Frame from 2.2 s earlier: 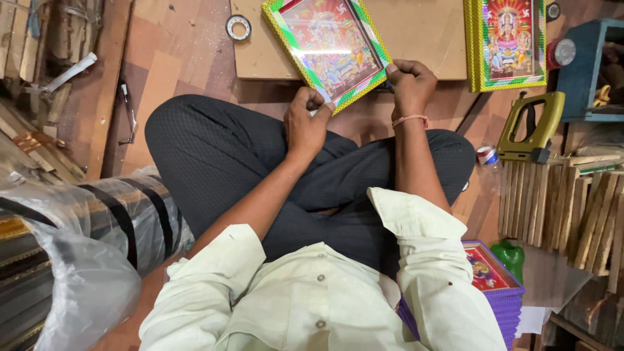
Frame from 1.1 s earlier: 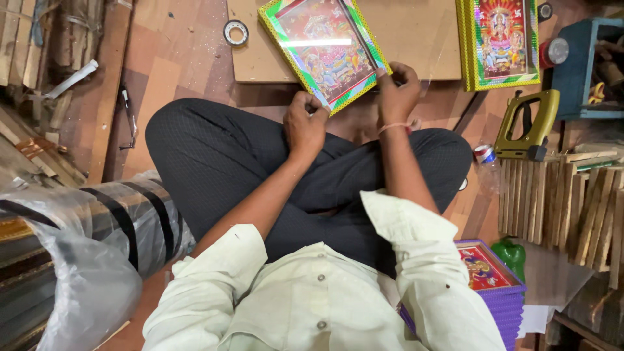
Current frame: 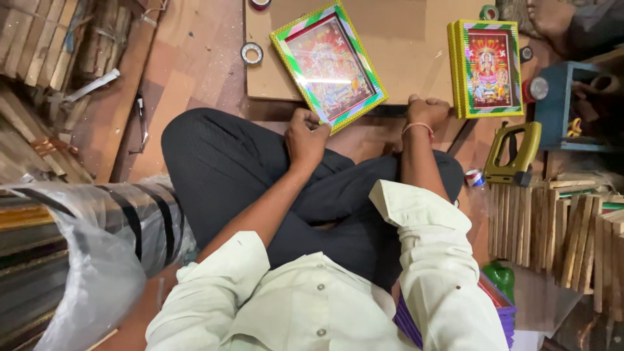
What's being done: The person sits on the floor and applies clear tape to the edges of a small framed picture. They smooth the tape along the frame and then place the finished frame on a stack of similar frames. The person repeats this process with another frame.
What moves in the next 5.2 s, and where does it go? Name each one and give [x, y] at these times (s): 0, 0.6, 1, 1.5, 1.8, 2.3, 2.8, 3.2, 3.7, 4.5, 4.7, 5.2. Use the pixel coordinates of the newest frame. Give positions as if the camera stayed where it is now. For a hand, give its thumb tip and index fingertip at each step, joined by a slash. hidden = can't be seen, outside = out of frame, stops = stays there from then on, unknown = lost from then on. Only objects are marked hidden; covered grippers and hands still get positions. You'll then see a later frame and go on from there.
yellow framed deity picture: [328, 68] [329, 69] [328, 71] [329, 71] [329, 72] [330, 70] [333, 69] [426, 43] [497, 65] stops
small roll of shiny green tape: hidden hidden hidden [317, 137] [313, 138] [313, 148] [309, 142] [307, 135] [305, 133] [320, 125] [331, 132] [332, 138]
left hand: [326, 125]/[315, 121] [320, 124]/[313, 114] [319, 125]/[313, 117] [318, 124]/[322, 120] [315, 121]/[318, 124] [324, 125]/[319, 134] [322, 121]/[317, 128] [311, 112]/[314, 115] [306, 112]/[308, 115] [322, 129]/[306, 96] [342, 138]/[324, 93] [348, 146]/[330, 95]
right hand: [415, 92]/[434, 96] [338, 132]/[340, 110] [334, 132]/[335, 113] [333, 133]/[335, 115] [332, 135]/[334, 117] [402, 101]/[412, 87] [362, 110]/[361, 113] [421, 89]/[420, 88] [487, 94]/[489, 103] [373, 103]/[382, 86] [356, 128]/[351, 122] [347, 133]/[345, 127]

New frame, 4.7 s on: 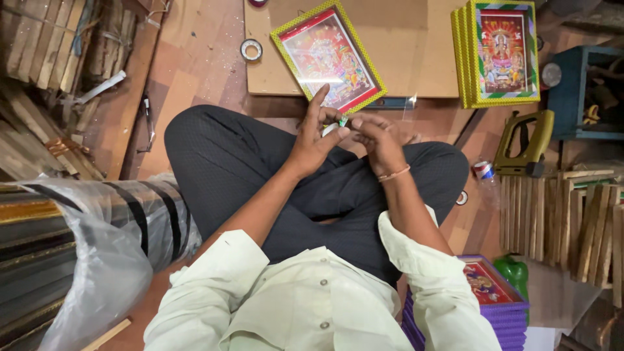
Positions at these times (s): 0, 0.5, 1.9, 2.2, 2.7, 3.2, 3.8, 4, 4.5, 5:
left hand: [345, 132]/[325, 87] [351, 140]/[332, 89] [331, 121]/[316, 121] [331, 121]/[317, 121] [330, 120]/[317, 121] [330, 121]/[319, 120] [330, 120]/[317, 117] [330, 118]/[317, 117] [332, 115]/[317, 109] [331, 114]/[318, 108]
right hand: [360, 121]/[355, 116] [350, 127]/[348, 121] [385, 92]/[387, 92] [384, 92]/[387, 92] [380, 91]/[388, 85] [386, 86]/[387, 86] [374, 87]/[398, 83] [338, 115]/[389, 99] [413, 84]/[432, 84] [350, 118]/[352, 103]

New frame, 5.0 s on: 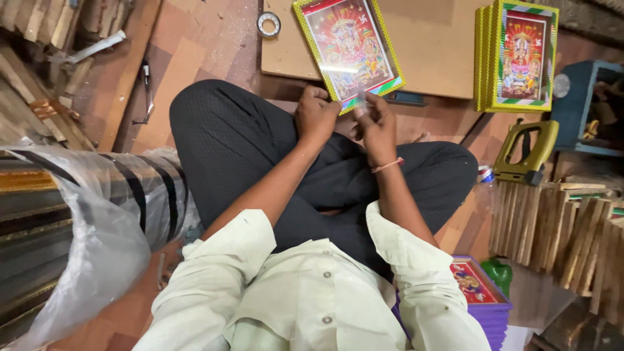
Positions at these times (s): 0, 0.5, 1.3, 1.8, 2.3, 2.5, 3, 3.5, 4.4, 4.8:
small roll of shiny green tape: hidden hidden [329, 121] [319, 99] [323, 110] [340, 114] [342, 120] [312, 111] [313, 110] hidden
left hand: [338, 103]/[325, 96] [333, 102]/[328, 97] [335, 94]/[338, 101] [315, 80]/[301, 62] [321, 103]/[304, 76] [344, 119]/[327, 75] [352, 124]/[344, 80] [332, 108]/[315, 112] [332, 107]/[314, 104] [332, 106]/[314, 104]
right hand: [358, 109]/[362, 94] [345, 115]/[348, 90] [439, 77]/[467, 73] [395, 94]/[397, 82] [419, 69]/[422, 62] [377, 107]/[373, 101] [363, 112]/[360, 110] [411, 70]/[409, 71] [413, 69]/[414, 69] [412, 66]/[415, 67]

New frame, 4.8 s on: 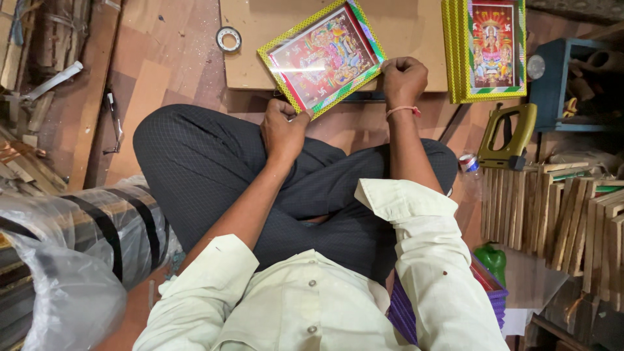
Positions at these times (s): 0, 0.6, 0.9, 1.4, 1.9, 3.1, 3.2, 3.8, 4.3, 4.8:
yellow framed deity picture: [323, 59] [326, 60] [326, 60] [326, 60] [329, 55] [332, 55] [332, 55] [331, 56] [330, 57] [337, 52]
small roll of shiny green tape: hidden hidden hidden hidden hidden hidden hidden [307, 121] [298, 121] [293, 110]
left hand: [309, 111]/[291, 111] [307, 113]/[293, 110] [306, 113]/[293, 110] [308, 112]/[289, 105] [311, 107]/[295, 101] [309, 106]/[304, 99] [309, 105]/[304, 100] [307, 107]/[306, 106] [299, 93]/[305, 101] [286, 92]/[273, 86]
right hand: [387, 62]/[389, 63] [386, 59]/[393, 57] [387, 59]/[393, 57] [389, 58]/[396, 58] [324, 101]/[365, 82] [319, 116]/[320, 90] [319, 115]/[321, 90] [319, 114]/[318, 89] [417, 69]/[430, 61] [357, 100]/[362, 81]

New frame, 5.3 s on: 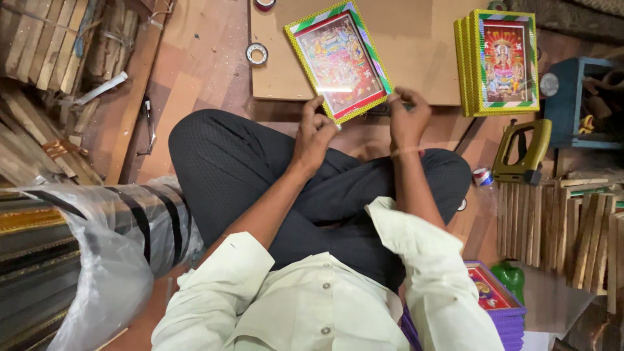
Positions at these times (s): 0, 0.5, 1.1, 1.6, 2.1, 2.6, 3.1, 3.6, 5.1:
small roll of shiny green tape: [333, 126] [339, 133] [319, 122] hidden hidden hidden hidden hidden hidden
left hand: [334, 124]/[321, 96] [350, 138]/[341, 96] [340, 118]/[319, 127] [338, 118]/[322, 118] [339, 119]/[324, 118] [339, 118]/[324, 117] [337, 119]/[324, 118] [336, 119]/[323, 117] [334, 114]/[330, 109]
right hand: [389, 96]/[394, 88] [362, 127]/[356, 124] [393, 92]/[392, 91] [395, 92]/[395, 93] [396, 93]/[395, 93] [392, 91]/[400, 87] [395, 90]/[399, 88] [394, 90]/[398, 89] [354, 125]/[357, 109]

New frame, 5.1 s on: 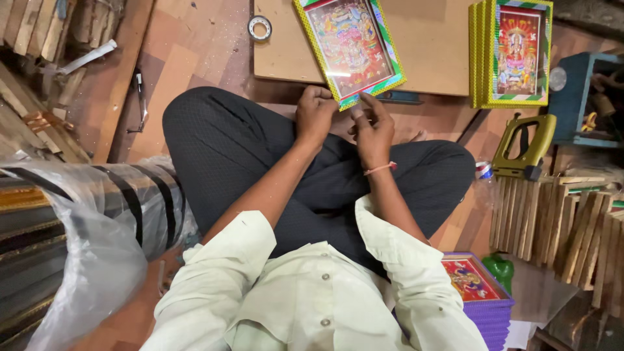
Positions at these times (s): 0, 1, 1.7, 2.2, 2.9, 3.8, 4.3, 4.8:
small roll of shiny green tape: hidden [327, 116] [309, 97] [325, 132] [345, 120] hidden hidden hidden
left hand: [336, 99]/[332, 94] [329, 89]/[334, 99] [306, 79]/[284, 69] [325, 110]/[326, 108] [360, 124]/[349, 79] [328, 101]/[310, 111] [327, 104]/[313, 103] [327, 104]/[313, 102]
right hand: [356, 112]/[360, 95] [436, 92]/[443, 82] [394, 92]/[395, 81] [403, 69]/[414, 57] [370, 114]/[363, 111] [414, 64]/[415, 66] [411, 66]/[413, 70] [411, 69]/[414, 70]

